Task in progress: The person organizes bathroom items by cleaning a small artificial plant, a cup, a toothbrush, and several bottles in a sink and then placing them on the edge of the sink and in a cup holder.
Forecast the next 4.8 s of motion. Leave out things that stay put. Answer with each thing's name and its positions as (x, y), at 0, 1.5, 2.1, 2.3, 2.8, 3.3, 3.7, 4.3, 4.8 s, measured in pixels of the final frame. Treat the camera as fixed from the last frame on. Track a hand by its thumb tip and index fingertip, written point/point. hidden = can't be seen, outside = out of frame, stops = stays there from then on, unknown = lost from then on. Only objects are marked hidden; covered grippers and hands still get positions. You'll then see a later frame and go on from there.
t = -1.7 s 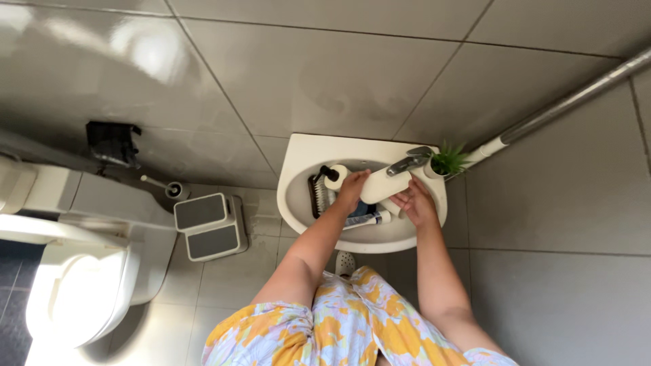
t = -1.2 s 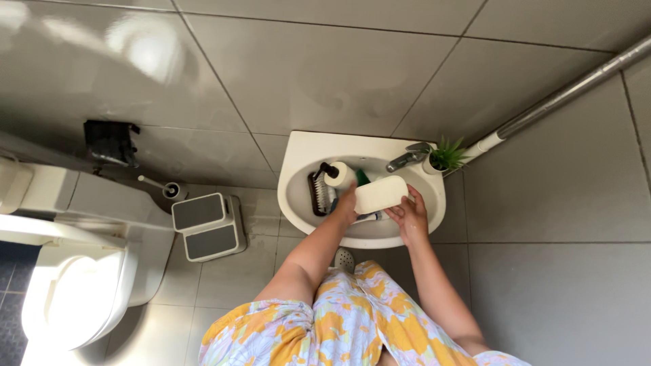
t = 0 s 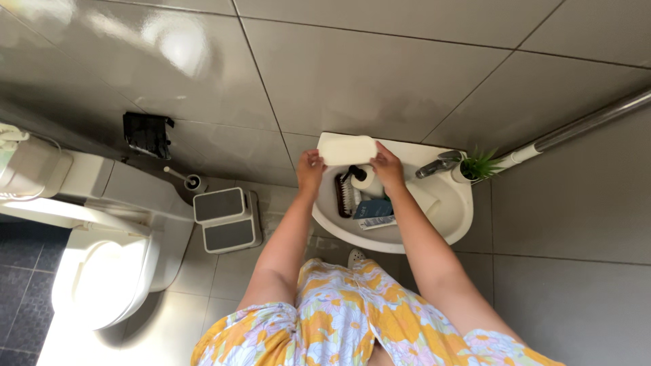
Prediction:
white oval tray: (347, 150) (339, 151) (323, 142) stops
white cup: (423, 202) (423, 202) (409, 196) (410, 194) (411, 200) (422, 189) (420, 180) (421, 188) (418, 195)
left hand: (321, 158)/(319, 152) (330, 162)/(308, 148) (345, 184)/(337, 166) (360, 194)/(358, 181) (396, 191)/(401, 195) (418, 183)/(412, 182) (404, 165)/(409, 172) (376, 176)/(382, 175) (388, 202)/(392, 180)
right hand: (371, 158)/(376, 141) (369, 180)/(372, 161) (394, 196)/(413, 178) (401, 186)/(417, 176) (393, 174)/(391, 174) (407, 189)/(426, 173) (395, 204)/(412, 176) (398, 196)/(415, 174) (398, 196)/(416, 176)

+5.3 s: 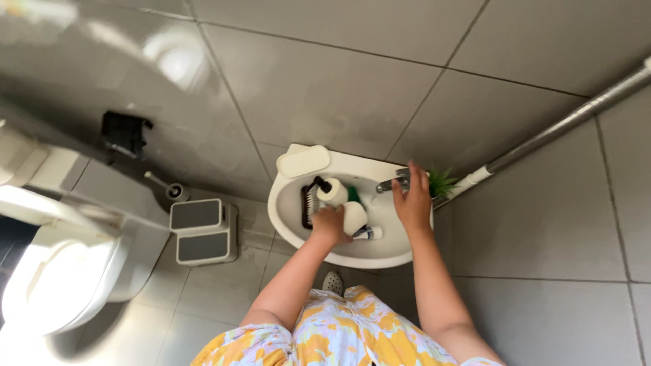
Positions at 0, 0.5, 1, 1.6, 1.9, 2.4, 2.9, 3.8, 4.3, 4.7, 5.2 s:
white cup: (352, 218) (298, 202) (28, 274) outside outside outside outside outside outside outside outside
chrome faucet handle: (405, 175) (388, 180) (342, 181) stops
left hand: (352, 243)/(338, 206) (310, 225)/(287, 193) (82, 268)/(13, 265) outside outside outside outside outside outside outside outside
right hand: (393, 185)/(409, 170) (371, 188)/(389, 169) (55, 255)/(55, 229) outside outside outside outside outside outside outside outside

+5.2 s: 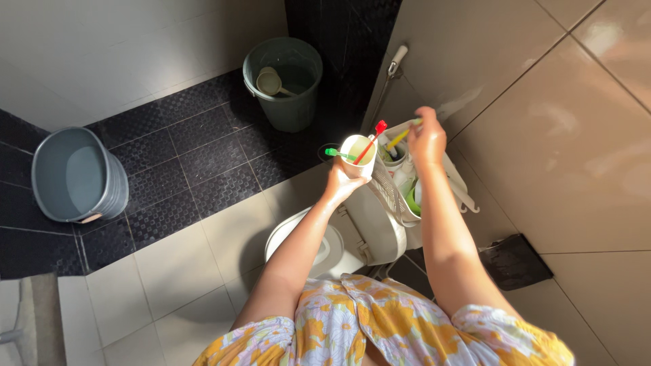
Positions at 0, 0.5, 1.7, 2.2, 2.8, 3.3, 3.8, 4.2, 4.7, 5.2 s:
white cup: (358, 156) (361, 152) (352, 153) (365, 157) (378, 171) (481, 273) outside outside outside outside
red and green toothbrushes: (357, 150) (360, 150) (335, 147) (346, 146) (362, 179) (491, 270) outside outside outside outside
yellow toothbrush: (401, 136) (363, 154) (333, 151) (351, 153) (357, 159) (472, 233) outside outside outside outside
white and green toothpaste tubes: (390, 149) hidden (390, 140) (385, 141) (371, 174) (498, 262) outside outside outside outside
left hand: (368, 178)/(351, 153) (377, 174)/(354, 143) (363, 175)/(344, 144) (377, 178)/(356, 142) (385, 192)/(374, 154) (439, 263)/(461, 213) outside outside outside outside
right hand: (411, 125)/(418, 114) (375, 150)/(383, 127) (382, 143)/(388, 134) (395, 133)/(396, 114) (388, 182)/(391, 138) (437, 256)/(493, 225) outside outside outside outside

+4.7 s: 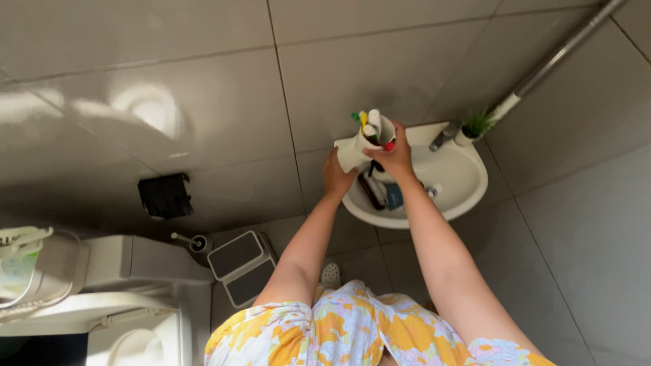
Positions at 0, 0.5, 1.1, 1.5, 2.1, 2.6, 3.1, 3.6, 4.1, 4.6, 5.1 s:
white soap dispenser with black pump: (380, 173) (380, 173) (375, 180) (373, 182) (412, 170) (406, 176) (415, 188) (412, 181) (411, 185) (413, 184) (414, 192)
red and green toothbrushes: (373, 134) (369, 133) (359, 137) stops
yellow toothbrush: (363, 120) (361, 123) (352, 126) stops
white and green toothpaste tubes: (372, 125) (373, 129) (362, 134) stops
left hand: (358, 169)/(336, 147) (350, 176)/(335, 153) (370, 187)/(363, 185) (393, 175)/(366, 189) (431, 181)/(413, 158) (416, 190)/(406, 163) (415, 202)/(411, 170) (414, 200)/(408, 170) (414, 202)/(410, 168) (416, 198)/(407, 168) (405, 170)/(411, 181)
right hand: (364, 149)/(386, 122) (359, 152)/(378, 125) (392, 183)/(387, 166) (455, 144)/(453, 141) (462, 133)/(457, 132) (405, 176)/(408, 163) (427, 185)/(427, 180) (419, 178)/(428, 171) (418, 180)/(422, 175) (421, 179)/(426, 177) (431, 207)/(423, 199)

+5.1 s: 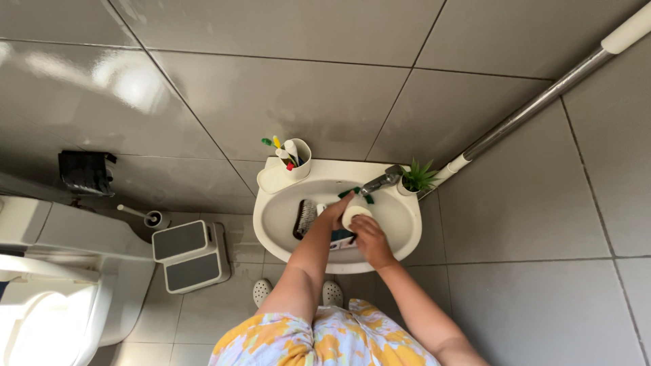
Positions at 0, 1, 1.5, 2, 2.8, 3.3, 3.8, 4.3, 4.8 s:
white soap dispenser with black pump: (357, 215) (357, 215) (373, 209) (361, 203) (339, 208) (256, 182) (267, 169) stops
white and pink Nivea tube: (343, 244) (343, 244) (343, 244) (343, 244) (343, 244) (343, 244) (343, 244) (343, 244) (363, 209)
dark blue tube: (341, 235) (341, 235) (341, 235) (341, 235) (341, 235) (341, 235) (341, 235) (341, 235) (333, 202)
left hand: (352, 191)/(359, 202) (355, 194)/(365, 200) (366, 186)/(376, 192) (351, 187)/(344, 185) (327, 220)/(327, 193) (279, 194)/(256, 169) (285, 185)/(266, 160) (290, 191)/(257, 178) (353, 200)/(348, 194)
right hand: (360, 234)/(351, 225) (367, 192)/(362, 188) (382, 187)/(375, 187) (367, 191)/(363, 187) (333, 223)/(345, 182) (311, 177)/(317, 145) (308, 170)/(314, 156) (332, 206)/(332, 195) (366, 195)/(364, 195)

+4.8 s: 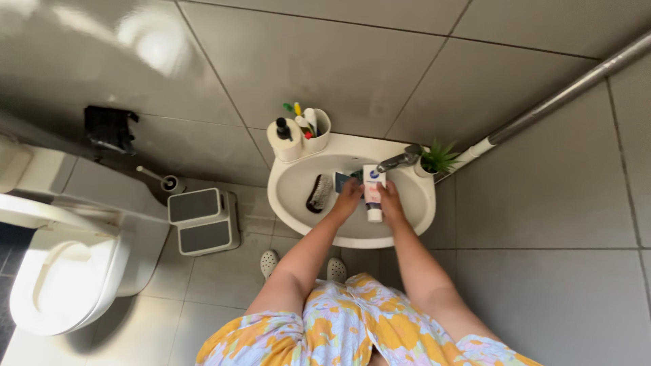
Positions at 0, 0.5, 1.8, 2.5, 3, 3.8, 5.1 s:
white and pink Nivea tube: (373, 192) (364, 215) (368, 176) (345, 128) (337, 127) stops
dark blue tube: (345, 182) (344, 189) (344, 189) (344, 189) (344, 189) (359, 190) (365, 185)
left hand: (363, 183)/(359, 177) (363, 190)/(373, 200) (358, 192)/(364, 197) (331, 166)/(331, 157) (336, 164)/(335, 154) (352, 173)/(366, 181) (357, 185)/(367, 201)
right hand: (377, 179)/(375, 179) (363, 177)/(367, 180) (363, 177)/(366, 174) (347, 137)/(351, 132) (347, 159)/(357, 150) (357, 190)/(364, 170) (372, 167)/(374, 167)

